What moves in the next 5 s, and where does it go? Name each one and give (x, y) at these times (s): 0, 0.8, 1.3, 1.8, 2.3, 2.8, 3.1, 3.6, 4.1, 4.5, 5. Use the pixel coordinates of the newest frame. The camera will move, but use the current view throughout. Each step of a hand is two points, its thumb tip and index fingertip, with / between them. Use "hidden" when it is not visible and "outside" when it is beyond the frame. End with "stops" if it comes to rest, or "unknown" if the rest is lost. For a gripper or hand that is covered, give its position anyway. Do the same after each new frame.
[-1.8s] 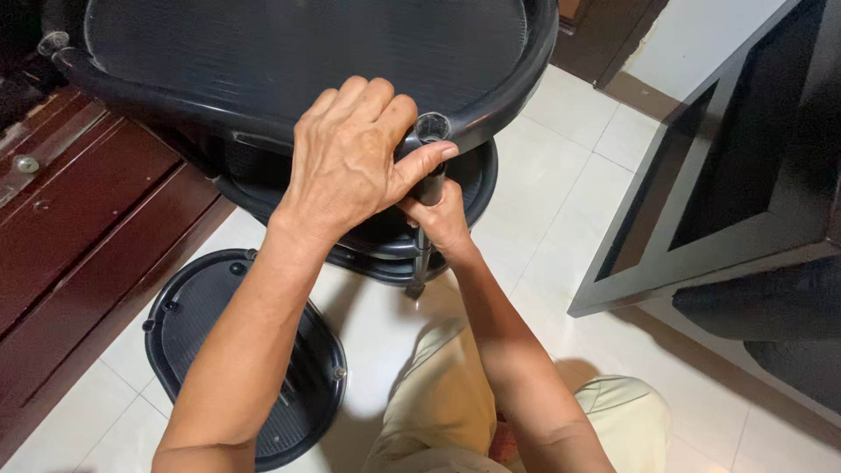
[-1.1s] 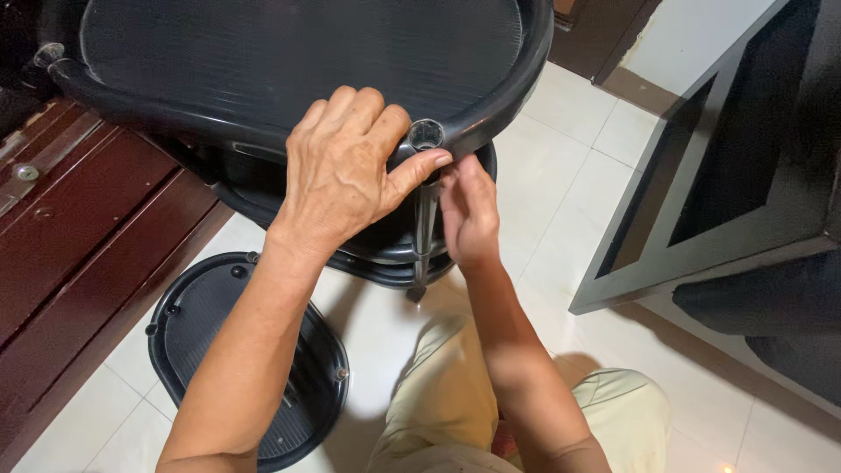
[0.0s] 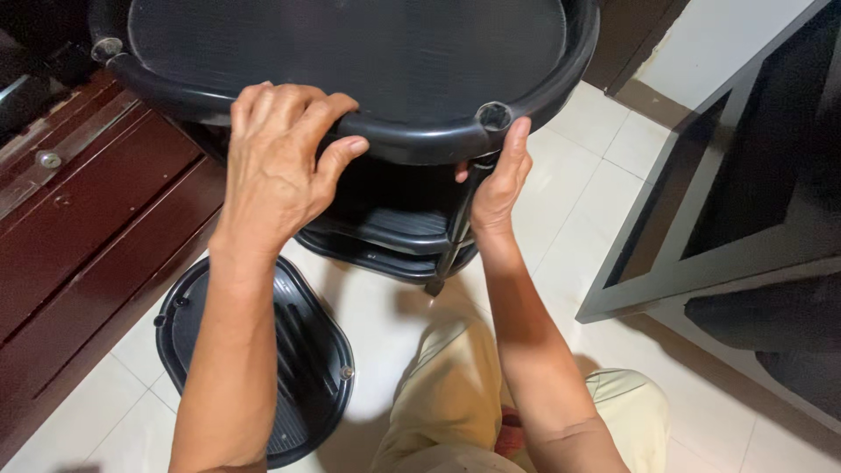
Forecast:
black oval plastic tray with scuff marks: (344, 29) (346, 34) (349, 30) (355, 30) (359, 36) (343, 23) (350, 33) (360, 33) (358, 40) (367, 47) (361, 58)
black tiered plastic trolley rack: (374, 200) (373, 212) (381, 209) (381, 200) (379, 209) (374, 197) (376, 201) (389, 198) (392, 200) (400, 211) (401, 225)
left hand: (367, 144)/(349, 105) (294, 127)/(288, 105) (353, 137)/(333, 108) (178, 98)/(190, 73) (208, 155)/(194, 109) (185, 172)/(161, 89) (192, 170)/(183, 103) (241, 178)/(228, 117) (287, 189)/(275, 140) (312, 196)/(295, 150) (348, 221)/(329, 168)
right hand: (532, 126)/(471, 144) (540, 124)/(503, 113) (578, 87)/(534, 82) (605, 55)/(563, 53) (590, 62)/(553, 67) (598, 16)/(559, 13) (598, 29)/(564, 23) (567, 82)/(580, 43) (556, 77)/(585, 48) (485, 107)/(471, 74) (446, 110)/(476, 73)

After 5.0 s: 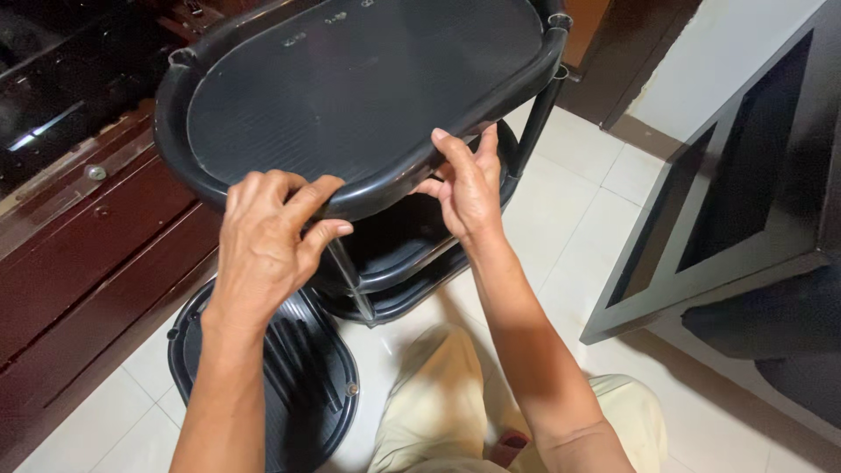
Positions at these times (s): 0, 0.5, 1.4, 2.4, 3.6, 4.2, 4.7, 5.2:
black oval plastic tray with scuff marks: (365, 89) (367, 89) (392, 90) (408, 76) (385, 76) (386, 75) (381, 94) (410, 117)
black tiered plastic trolley rack: (398, 234) (411, 234) (468, 206) (469, 213) (409, 235) (401, 238) (407, 251) (440, 265)
left hand: (350, 229)/(335, 181) (401, 222)/(382, 176) (445, 207)/(432, 168) (486, 184)/(482, 140) (484, 185)/(478, 138) (463, 202)/(452, 149) (458, 208)/(445, 170) (442, 255)/(433, 213)
right hand: (439, 134)/(467, 103) (470, 114)/(473, 96) (443, 197)/(414, 221) (480, 167)/(445, 184) (493, 183)/(455, 179) (488, 176)/(459, 185) (482, 178)/(450, 186) (470, 221)/(437, 228)

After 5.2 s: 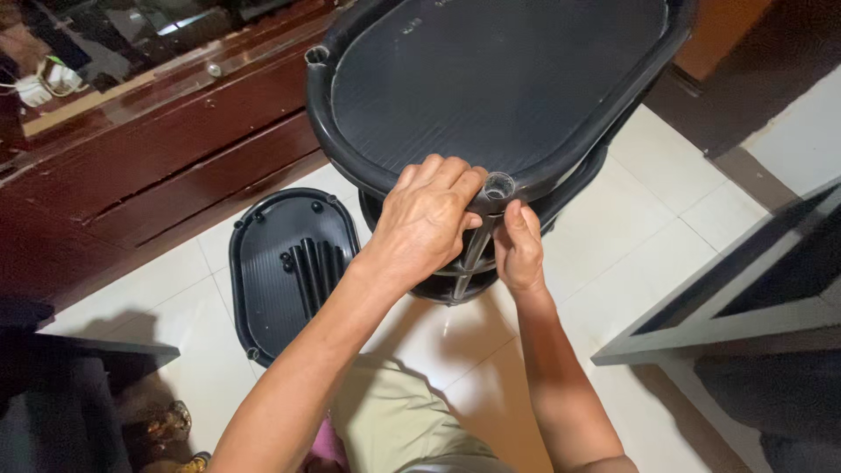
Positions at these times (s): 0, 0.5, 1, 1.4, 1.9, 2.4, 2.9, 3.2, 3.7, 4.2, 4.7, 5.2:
black oval plastic tray with scuff marks: (497, 72) (491, 72) (493, 77) (492, 78) (486, 76) (477, 76) (479, 75) (478, 78) (493, 83) (485, 86) (480, 77) (482, 86)
black tiered plastic trolley rack: (473, 230) (469, 234) (476, 238) (474, 236) (471, 232) (464, 230) (469, 229) (473, 233) (477, 238) (487, 236) (496, 224) (478, 232)
left hand: (478, 218)/(484, 174) (490, 213)/(482, 171) (479, 214)/(477, 171) (485, 217)/(478, 175) (486, 222)/(487, 168) (487, 224)/(485, 168) (467, 217)/(473, 163) (438, 219)/(442, 172) (423, 226)/(430, 180) (485, 219)/(481, 174) (476, 217)/(471, 171) (423, 211)/(412, 181)
right hand: (519, 200)/(484, 196) (514, 204)/(478, 211) (507, 207)/(461, 213) (509, 203)/(470, 209) (507, 211)/(472, 201) (541, 182)/(502, 177) (614, 140)/(559, 126) (606, 119)/(570, 109) (597, 125)/(599, 148) (613, 127)/(590, 115) (651, 139)/(697, 83) (516, 203)/(549, 168)

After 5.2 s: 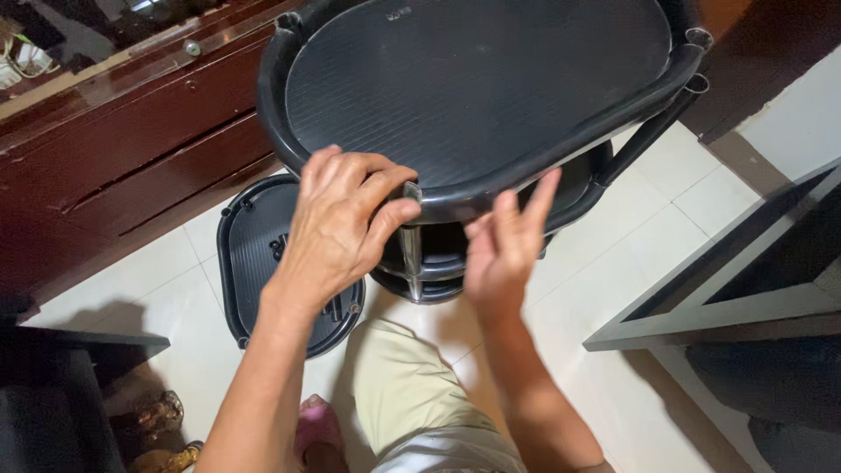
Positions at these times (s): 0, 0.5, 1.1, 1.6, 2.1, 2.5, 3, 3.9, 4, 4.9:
black oval plastic tray with scuff marks: (476, 76) (468, 77) (470, 61) (467, 63) (470, 68) (469, 74) (473, 61) (484, 74) (486, 76) (525, 97)
black tiered plastic trolley rack: (473, 230) (472, 223) (450, 231) (457, 234) (466, 237) (470, 243) (475, 238) (483, 250) (486, 252) (476, 258)
left hand: (416, 209)/(404, 177) (360, 212)/(346, 169) (381, 207)/(383, 164) (427, 216)/(425, 168) (432, 223)/(433, 177) (459, 239)/(457, 191) (440, 208)/(456, 172) (456, 222)/(482, 190) (470, 232)/(487, 196) (388, 175)/(407, 134)
right hand: (512, 198)/(546, 160) (455, 206)/(412, 191) (577, 168)/(539, 154) (641, 142)/(593, 133) (416, 232)/(419, 205) (369, 200)/(346, 179) (399, 180)/(366, 158) (453, 191)/(416, 177) (457, 190)/(422, 171) (436, 225)/(444, 208)

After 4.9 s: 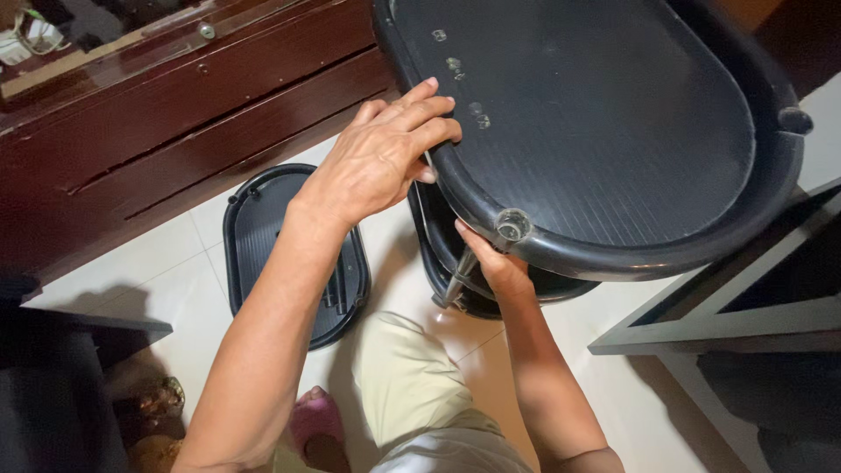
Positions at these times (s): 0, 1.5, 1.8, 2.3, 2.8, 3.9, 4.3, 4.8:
black oval plastic tray with scuff marks: (578, 105) (599, 115) (598, 112) (602, 113) (608, 108) (614, 80) (610, 72) (584, 67)
black tiered plastic trolley rack: (506, 263) (507, 248) (510, 244) (514, 247) (522, 244) (529, 237) (516, 229) (491, 243)
left hand: (427, 174)/(452, 134) (448, 157)/(408, 110) (488, 146)/(517, 139) (511, 145)/(536, 139) (507, 205)/(472, 126) (546, 172)/(576, 134) (497, 163)/(526, 120) (499, 238)/(513, 165)
right hand: (464, 225)/(472, 209) (620, 252)/(608, 232) (626, 251)/(616, 224) (711, 316)/outside (698, 290)/(679, 209) (733, 277)/(782, 192) (664, 269)/(717, 216) (519, 240)/(556, 192)

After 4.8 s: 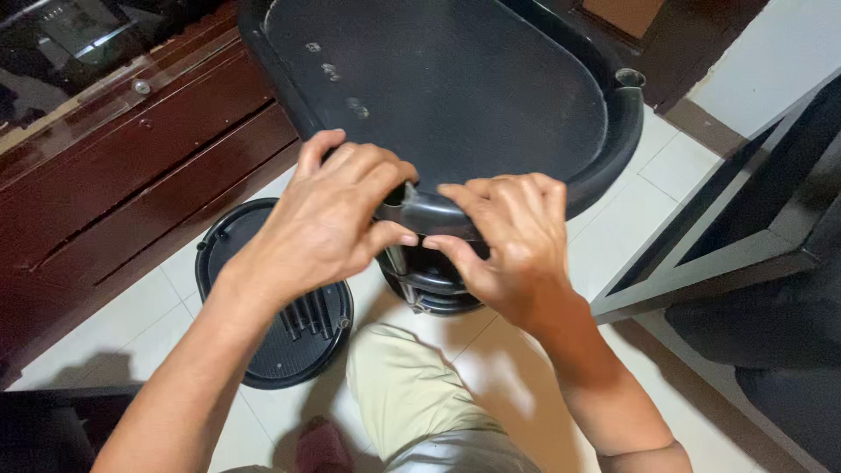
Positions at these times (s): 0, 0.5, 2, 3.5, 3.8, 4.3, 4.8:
black oval plastic tray with scuff marks: (440, 76) (411, 85) (410, 78) (81, 284) (130, 323) (200, 323) (223, 309)
black tiered plastic trolley rack: (440, 250) (440, 253) (420, 177) stops
left hand: (413, 244)/(408, 175) (361, 245)/(363, 186) (407, 243)/(399, 197) (68, 466)/(32, 443) (127, 467)/(89, 451) (181, 425)/(148, 416) (195, 393)/(167, 382)
right hand: (430, 242)/(447, 191) (592, 103)/(585, 77) (600, 57)/(576, 56) (233, 345)/(228, 300) (249, 357)/(244, 317) (291, 345)/(300, 319) (299, 338)/(305, 320)

